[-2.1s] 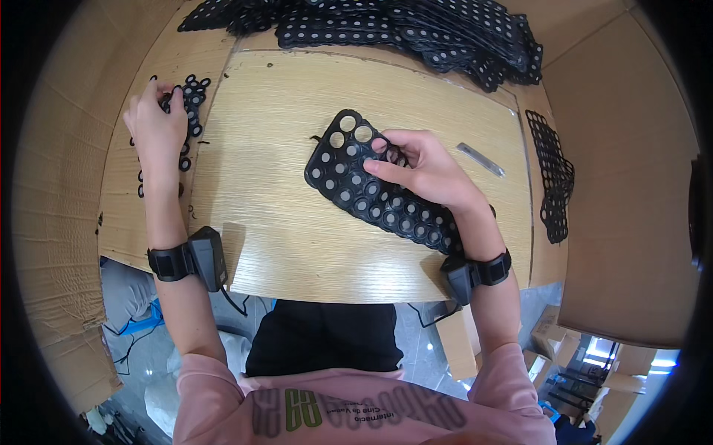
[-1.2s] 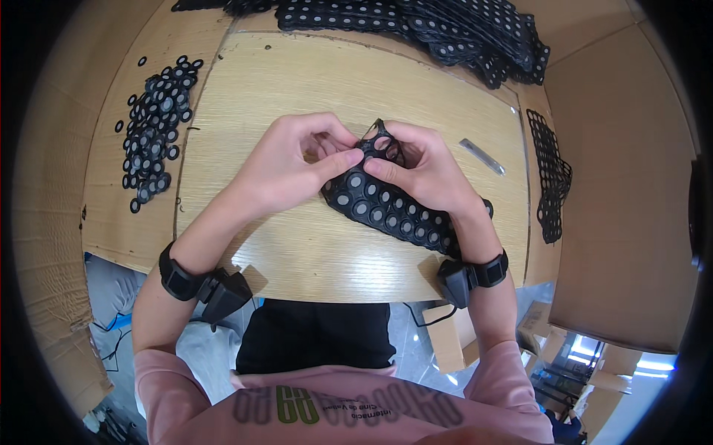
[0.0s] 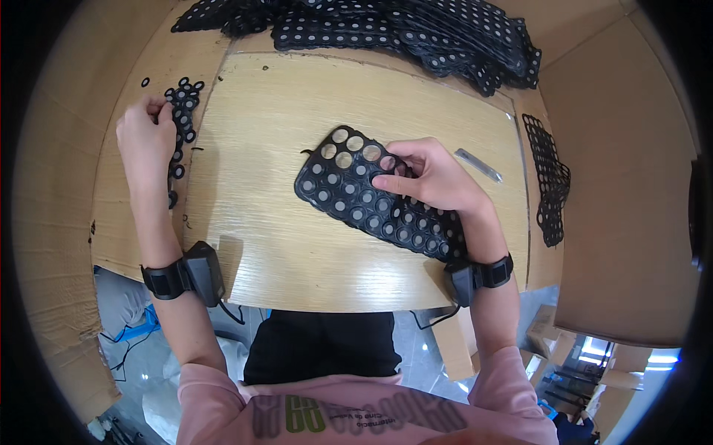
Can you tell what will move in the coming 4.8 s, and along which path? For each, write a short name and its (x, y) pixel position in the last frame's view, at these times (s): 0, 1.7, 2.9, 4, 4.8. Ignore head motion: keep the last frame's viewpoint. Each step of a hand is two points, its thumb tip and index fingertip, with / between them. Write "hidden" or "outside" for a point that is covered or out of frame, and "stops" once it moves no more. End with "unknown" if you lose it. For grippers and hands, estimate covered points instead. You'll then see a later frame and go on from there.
black perforated rubber sheet: (377, 200) (377, 206) (388, 222) (388, 197) (387, 216)
left hand: (163, 102)/(160, 100) (164, 95)/(159, 88) (356, 192)/(352, 187) (294, 113)/(298, 104) (365, 191)/(360, 182)
right hand: (376, 185)/(382, 177) (377, 185)/(375, 176) (371, 189)/(363, 176) (385, 154)/(387, 165) (376, 181)/(369, 172)

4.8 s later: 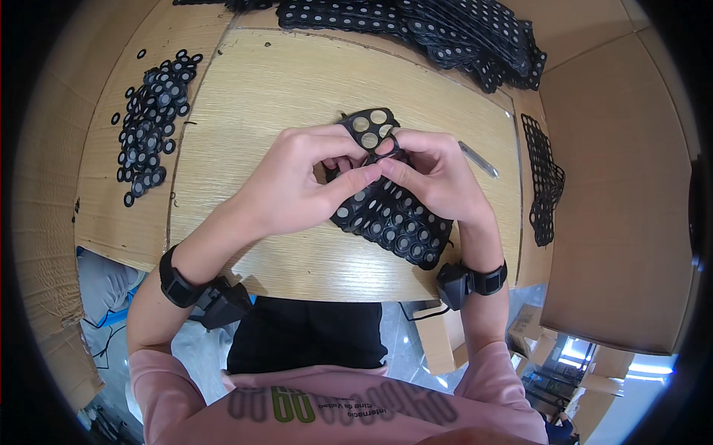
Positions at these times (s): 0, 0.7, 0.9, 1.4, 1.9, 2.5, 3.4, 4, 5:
black perforated rubber sheet: (387, 202) (387, 194) (388, 190) (387, 198) (381, 203) (381, 192) (377, 195) (374, 193) (377, 181)
left hand: (365, 176)/(360, 166) (176, 54)/(167, 61) (160, 55)/(147, 49) (371, 167)/(374, 142) (369, 171)/(363, 166) (156, 53)/(149, 57) (373, 172)/(368, 149) (364, 166)/(359, 168) (235, 58)/(233, 51)
right hand: (378, 166)/(371, 156) (391, 148)/(384, 153) (392, 141)/(389, 157) (392, 143)/(379, 150) (381, 161)/(374, 164) (396, 137)/(386, 159) (388, 156)/(378, 155) (379, 167)/(373, 166) (403, 130)/(390, 149)

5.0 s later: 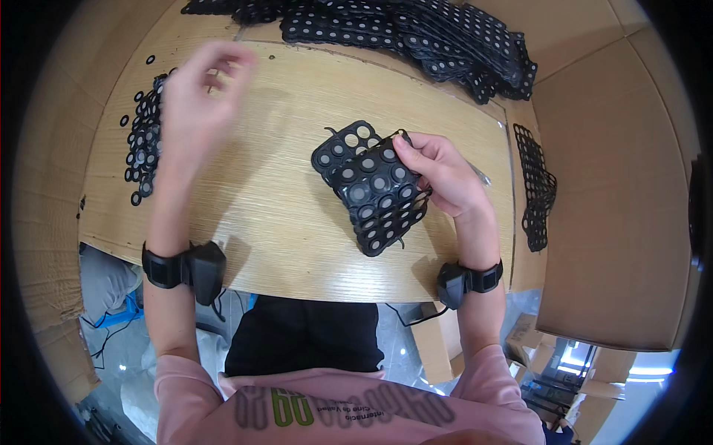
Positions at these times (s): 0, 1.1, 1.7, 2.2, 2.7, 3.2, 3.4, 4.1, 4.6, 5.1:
black perforated rubber sheet: (373, 187) (363, 200) (371, 177) (363, 175) (355, 195) (357, 194) (358, 195) (373, 194) (381, 208) (373, 209)
left hand: (243, 69)/(241, 62) (359, 170)/(357, 174) (177, 62)/(168, 61) (283, 93)/(284, 83) (362, 180)/(356, 167) (363, 173)/(360, 177) (362, 173)/(358, 176) (363, 170)/(369, 163) (363, 175)/(355, 183) (353, 160)/(362, 182)
right hand: (397, 139)/(385, 158) (373, 177)/(368, 171) (399, 147)/(390, 149) (386, 165)/(378, 152) (370, 175)/(365, 165) (368, 180)/(370, 173) (368, 181)/(371, 176) (395, 177)/(387, 161) (419, 201)/(397, 159) (418, 204)/(400, 174)

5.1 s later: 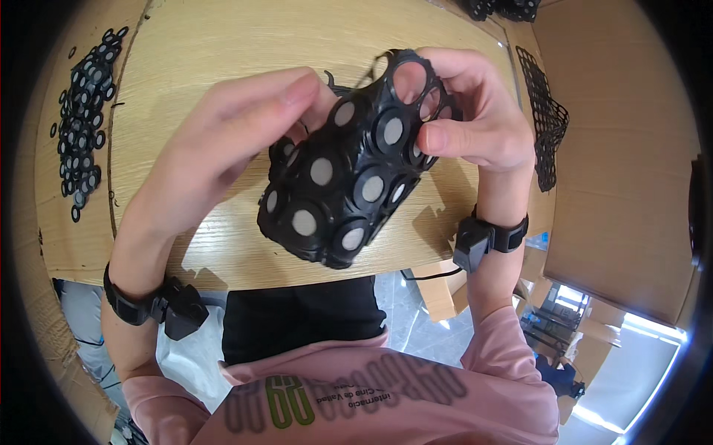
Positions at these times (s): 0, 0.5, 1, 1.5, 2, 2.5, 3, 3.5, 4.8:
black perforated rubber sheet: (348, 161) (371, 157) (364, 143) (347, 138) (347, 145) (338, 146) (335, 142) (334, 141) (321, 141)
metal blade with wrapped handle: (486, 91) (486, 91) (486, 91) (487, 95) (535, 119) (491, 137) (474, 135) (472, 135) (449, 129)
left hand: (301, 89)/(327, 121) (298, 127)/(319, 75) (274, 141)/(280, 94) (338, 110)/(339, 68) (354, 135)/(346, 107) (334, 113)/(336, 99) (332, 112)/(334, 96) (331, 112)/(333, 96) (321, 111)/(321, 98)
right hand: (420, 149)/(386, 103) (436, 143)/(430, 125) (463, 92)/(470, 72) (455, 93)/(455, 86) (450, 83)/(443, 85) (416, 130)/(417, 129) (405, 129)/(406, 124) (403, 128)/(406, 125) (381, 120)/(389, 125)

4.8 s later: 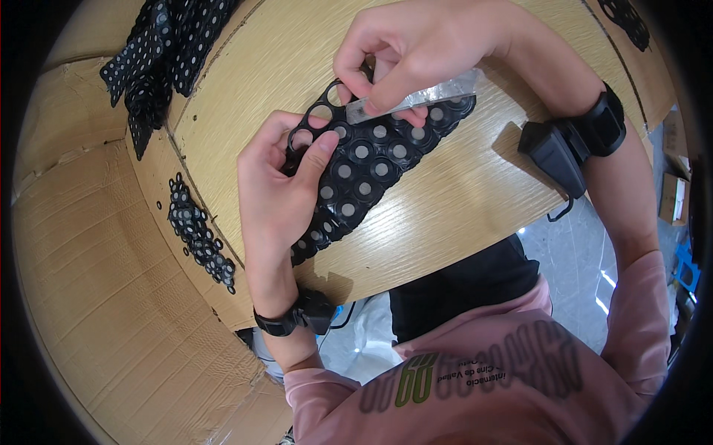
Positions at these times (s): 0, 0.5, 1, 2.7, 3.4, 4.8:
black perforated rubber sheet: (346, 167) (343, 172) (338, 178) (333, 173) (335, 175) (317, 176)
metal blade with wrapped handle: (411, 98) (402, 110) (425, 91) (399, 105) (426, 85) (416, 77)
left hand: (336, 135)/(328, 124) (328, 134)/(321, 128) (316, 150)/(309, 138) (325, 123)/(311, 136) (344, 132)/(332, 119) (315, 133)/(295, 129)
right hand: (377, 113)/(393, 109) (362, 119)/(367, 111) (389, 113)/(403, 107) (351, 112)/(362, 104) (383, 109)/(394, 107) (363, 98)/(381, 99)

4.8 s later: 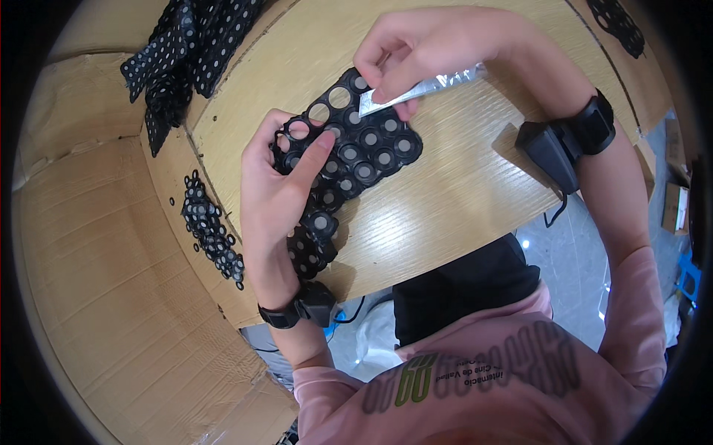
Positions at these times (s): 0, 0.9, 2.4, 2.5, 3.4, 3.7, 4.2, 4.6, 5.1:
black perforated rubber sheet: (332, 172) (330, 174) (346, 187) (345, 188) (316, 142) (312, 143) (328, 141) (310, 150) (317, 142)
metal blade with wrapped handle: (421, 88) (408, 94) (338, 117) (339, 117) hidden hidden (463, 17) hidden hidden
small black rubber ring with mesh center: hidden hidden hidden hidden hidden hidden (305, 126) (208, 149) (168, 204)
left hand: (331, 136)/(313, 131) (341, 128)/(329, 126) (341, 121)/(328, 130) (340, 120)/(326, 129) (298, 109)/(260, 101) (345, 120)/(317, 108) (307, 132)/(302, 117) (203, 163)/(201, 154) (178, 205)/(171, 203)
right hand: (375, 105)/(391, 106) (379, 106)/(391, 105) (359, 110)/(377, 106) (361, 110)/(377, 106) (340, 86)/(324, 82) (335, 106)/(321, 100) (334, 116)/(328, 119) (336, 86)/(334, 104) (340, 64)/(331, 73)

